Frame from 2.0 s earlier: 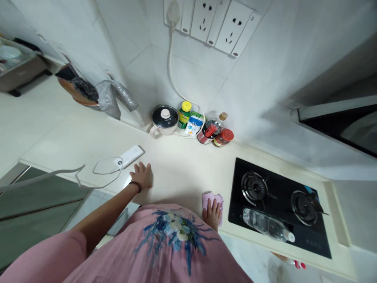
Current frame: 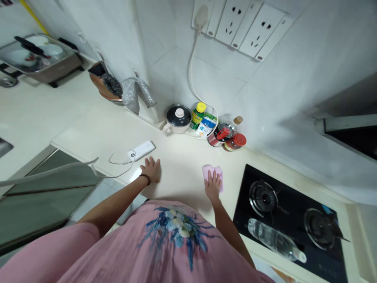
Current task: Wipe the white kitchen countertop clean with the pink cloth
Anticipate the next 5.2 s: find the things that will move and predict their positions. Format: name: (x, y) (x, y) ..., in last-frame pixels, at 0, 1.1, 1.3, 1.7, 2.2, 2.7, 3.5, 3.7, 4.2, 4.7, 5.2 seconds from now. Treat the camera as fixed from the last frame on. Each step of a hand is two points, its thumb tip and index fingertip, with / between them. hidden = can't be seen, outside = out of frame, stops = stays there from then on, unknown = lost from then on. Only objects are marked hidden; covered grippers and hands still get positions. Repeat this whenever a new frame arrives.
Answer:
pink cloth: (213, 177) (235, 174) (231, 190) (221, 220) (192, 193) (215, 215) (207, 220) (187, 208) (226, 209) (172, 190) (180, 198)
left hand: (156, 183)/(158, 161) (157, 182)/(158, 161) (157, 182)/(158, 161) (157, 181)/(158, 161) (158, 181)/(158, 160) (158, 181)/(158, 161) (158, 181)/(158, 160) (158, 181)/(158, 160) (158, 182)/(158, 160) (159, 181)/(158, 160) (180, 207)/(184, 203)
right hand: (207, 181)/(210, 172) (228, 174)/(233, 171) (224, 190)/(229, 184) (210, 220)/(218, 211) (186, 202)/(187, 190) (205, 218)/(211, 208) (206, 226)/(203, 221) (181, 214)/(178, 212) (218, 209)/(223, 201) (172, 197)/(174, 187) (200, 211)/(201, 205)

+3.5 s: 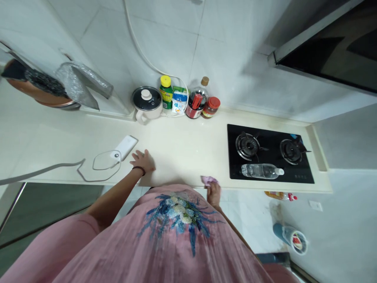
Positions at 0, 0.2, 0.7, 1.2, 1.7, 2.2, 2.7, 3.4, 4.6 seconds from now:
pink cloth: (209, 182) (189, 180) (221, 167) (170, 171) (180, 174) (142, 161) (153, 155) (158, 143) (159, 144)
left hand: (154, 169)/(145, 151) (154, 169)/(145, 151) (154, 169)/(145, 150) (154, 169)/(145, 151) (183, 181)/(185, 177) (144, 164)/(144, 160) (157, 162)/(158, 153) (163, 149)/(165, 141) (163, 149)/(165, 141)
right hand: (209, 186)/(206, 184) (185, 186)/(182, 186) (215, 169)/(217, 162) (172, 176)/(170, 167) (200, 176)/(199, 172) (199, 177)/(198, 174) (203, 183)/(203, 179) (201, 183)/(202, 181) (232, 184)/(245, 186)

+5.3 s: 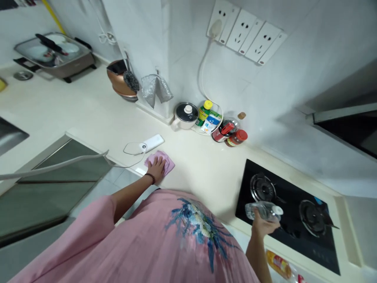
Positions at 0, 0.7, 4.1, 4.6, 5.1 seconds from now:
pink cloth: (160, 164) (160, 163) (179, 154) (201, 140) (222, 154)
clear plastic water bottle: (263, 211) (204, 172) (244, 201) stops
left hand: (163, 170)/(165, 160) (163, 169)/(165, 160) (182, 162)/(183, 154) (205, 146)/(204, 138) (224, 163)/(228, 156)
right hand: (257, 207)/(273, 212) (205, 181)/(212, 171) unknown

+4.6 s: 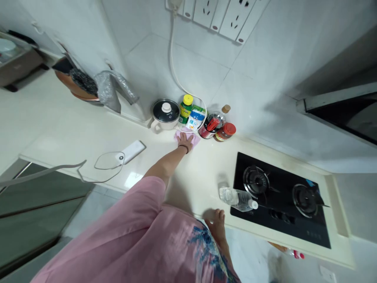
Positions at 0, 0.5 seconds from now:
pink cloth: (187, 139) (212, 150)
left hand: (192, 145)/(191, 136) (215, 160)/(218, 152)

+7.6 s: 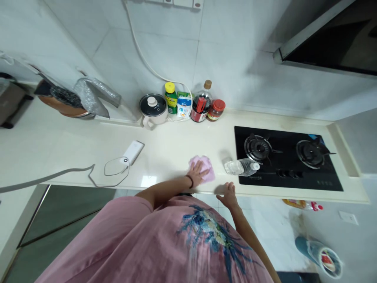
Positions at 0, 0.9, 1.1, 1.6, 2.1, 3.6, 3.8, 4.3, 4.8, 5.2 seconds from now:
pink cloth: (201, 168) (208, 139) (211, 160) (208, 149) (191, 135) (157, 149) (150, 170) (180, 173) (182, 164) (150, 164)
left hand: (203, 180)/(207, 171) (215, 150)/(214, 144) (213, 170)/(216, 162) (210, 159)/(213, 150) (195, 141)/(194, 133) (164, 156)/(160, 147) (156, 176)/(152, 166) (182, 185)/(184, 173) (184, 174)/(184, 163) (157, 170)/(152, 160)
right hand: (218, 196)/(225, 183) (218, 199)/(226, 185) (218, 198)/(225, 184) (218, 197)/(224, 183) (218, 197)/(225, 183) (210, 185)/(216, 171) stops

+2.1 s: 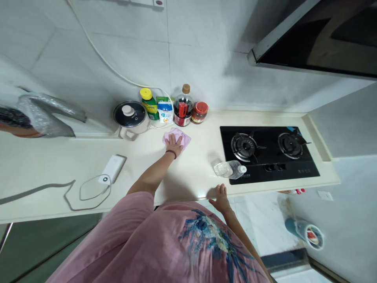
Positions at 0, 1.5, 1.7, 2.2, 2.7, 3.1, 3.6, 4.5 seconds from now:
pink cloth: (177, 140) (141, 161) (136, 184) (169, 182) (170, 172) (135, 178) (178, 174) (142, 176)
left hand: (182, 146)/(180, 138) (149, 167)/(144, 158) (144, 190)/(138, 179) (173, 195)/(174, 182) (173, 183)/(173, 171) (143, 183)/(137, 173) (179, 187)/(182, 174) (151, 182)/(144, 173)
right hand: (210, 201)/(216, 185) (201, 190)/(206, 174) stops

